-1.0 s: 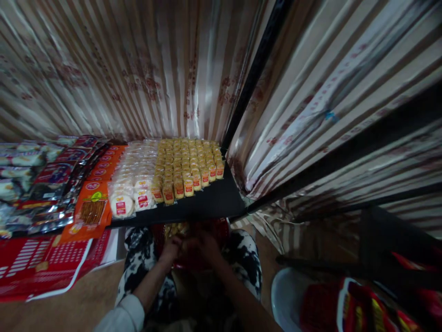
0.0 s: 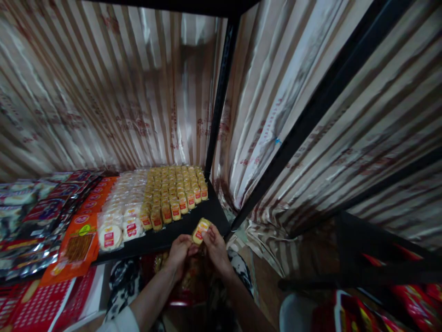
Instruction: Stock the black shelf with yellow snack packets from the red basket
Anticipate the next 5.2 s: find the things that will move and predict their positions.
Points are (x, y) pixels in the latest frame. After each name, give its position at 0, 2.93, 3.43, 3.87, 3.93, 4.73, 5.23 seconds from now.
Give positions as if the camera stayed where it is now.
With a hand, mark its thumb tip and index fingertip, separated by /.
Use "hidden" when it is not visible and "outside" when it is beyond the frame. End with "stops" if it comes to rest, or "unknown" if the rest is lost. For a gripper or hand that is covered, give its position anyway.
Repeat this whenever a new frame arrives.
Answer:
yellow snack packet with red label: (201, 231) (207, 172) (207, 172) (206, 172) (206, 172) (205, 168) (202, 171)
left hand: (193, 240)/(192, 238) (209, 170)/(207, 169) unknown
right hand: (203, 230)/(202, 221) (205, 186)/(206, 183) (206, 186)/(207, 182) (206, 186)/(207, 182) (206, 186)/(207, 183) (207, 186)/(208, 182) (214, 186)/(214, 182)

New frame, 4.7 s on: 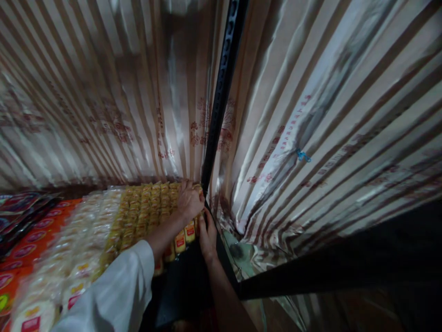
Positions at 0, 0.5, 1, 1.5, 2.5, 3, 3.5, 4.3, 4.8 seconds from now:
yellow snack packet with red label: (169, 252) (169, 252) (162, 248) (166, 250) (204, 187) (203, 194) (205, 194) (204, 194) (202, 197)
left hand: (202, 195)/(201, 190) (152, 298)/(162, 277) (145, 286)/(150, 257) (151, 275)/(150, 252) (202, 189)/(204, 181) (201, 194)/(203, 189) (204, 194)/(202, 188) (201, 194)/(201, 188) (157, 273)/(163, 257)
right hand: (202, 217)/(204, 207) (211, 219)/(212, 209) (157, 276)/(162, 258) (165, 278)/(164, 265) (213, 217)/(213, 206) (210, 207)/(207, 202) (211, 199)/(205, 198) (212, 198)/(203, 197) (197, 236)/(193, 225)

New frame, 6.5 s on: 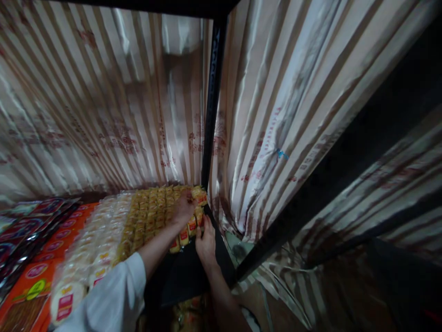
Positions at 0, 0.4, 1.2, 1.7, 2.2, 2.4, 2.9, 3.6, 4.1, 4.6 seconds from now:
yellow snack packet with red label: (135, 266) (135, 266) (135, 266) (135, 266) (135, 266) (135, 266) (135, 267) (145, 268) (187, 210) (206, 197)
left hand: (195, 199)/(193, 195) (203, 196)/(206, 187) (201, 197)/(204, 193) (202, 198)/(207, 194) (204, 206)/(208, 199) (197, 240)/(205, 233) (132, 304)/(132, 279) (142, 273)/(141, 260) (184, 216)/(182, 209) (205, 199)/(206, 189)
right hand: (201, 227)/(203, 215) (201, 229)/(203, 216) (202, 230)/(203, 217) (201, 231)/(203, 218) (199, 230)/(203, 218) (204, 229)/(206, 217) (141, 267)/(141, 257) (152, 279)/(150, 265) (201, 231)/(203, 219) (215, 226)/(214, 215)

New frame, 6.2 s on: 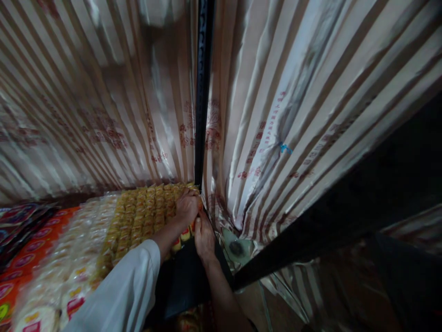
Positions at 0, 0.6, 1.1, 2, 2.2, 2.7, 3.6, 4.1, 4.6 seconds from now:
yellow snack packet with red label: (100, 287) (100, 287) (100, 287) (90, 294) (95, 292) (166, 242) (201, 210) stops
left hand: (198, 201)/(201, 207) (199, 221)/(206, 217) (138, 293)/(144, 272) (81, 310)/(81, 289) (86, 305)/(89, 286) (161, 242)/(159, 231) (199, 209)/(199, 205) (196, 208)/(197, 203) (199, 208)/(202, 208)
right hand: (199, 220)/(198, 211) (199, 223)/(198, 212) (175, 248)/(173, 238) (103, 299)/(101, 291) (103, 301)/(101, 294) (186, 252)/(184, 237) (205, 230)/(203, 219) (203, 227)/(203, 216) (199, 228)/(199, 217)

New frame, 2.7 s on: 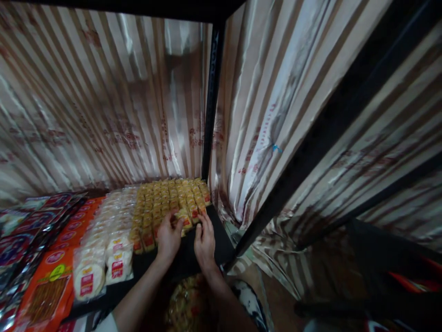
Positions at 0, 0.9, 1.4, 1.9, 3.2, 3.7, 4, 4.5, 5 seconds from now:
yellow snack packet with red label: (184, 219) (208, 199) (208, 202) (208, 201) (205, 201) (205, 201) (205, 201) hidden hidden
yellow snack packet with red label: (148, 241) (148, 241) (148, 241) (148, 241) (145, 239) (145, 238) (156, 235) (202, 203) (210, 202)
left hand: (180, 218)/(178, 212) (207, 198)/(207, 195) (204, 197)/(204, 194) (207, 197)/(209, 198) (143, 258)/(140, 243) (140, 256)/(134, 241) (155, 242)/(150, 229) (198, 209)/(198, 201) (209, 202)/(210, 197)
right hand: (200, 226)/(197, 216) (212, 214)/(210, 206) (211, 212)/(210, 204) (207, 213)/(206, 205) (151, 243)/(150, 231) (150, 243)/(149, 237) (163, 239)/(159, 232) (208, 228)/(205, 216) (217, 227)/(213, 218)

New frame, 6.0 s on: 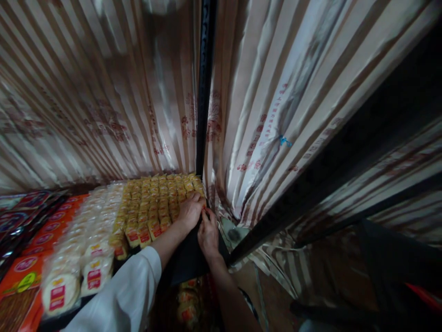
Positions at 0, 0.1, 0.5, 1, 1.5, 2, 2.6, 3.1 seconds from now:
yellow snack packet with red label: (144, 236) (144, 236) (144, 236) (144, 236) (144, 236) (143, 234) (141, 235) (158, 239)
left hand: (202, 207)/(206, 206) (203, 207)/(207, 207) (203, 211)/(208, 208) (148, 253)/(148, 235) (137, 252)/(135, 238) (143, 247)/(141, 240) (139, 251)/(137, 241) (157, 253)/(156, 243)
right hand: (206, 223)/(201, 209) (206, 224)/(201, 209) (204, 221)/(202, 210) (169, 244)/(159, 235) (151, 251)/(144, 237) (151, 252)/(142, 241) (153, 251)/(145, 238) (164, 250)/(163, 236)

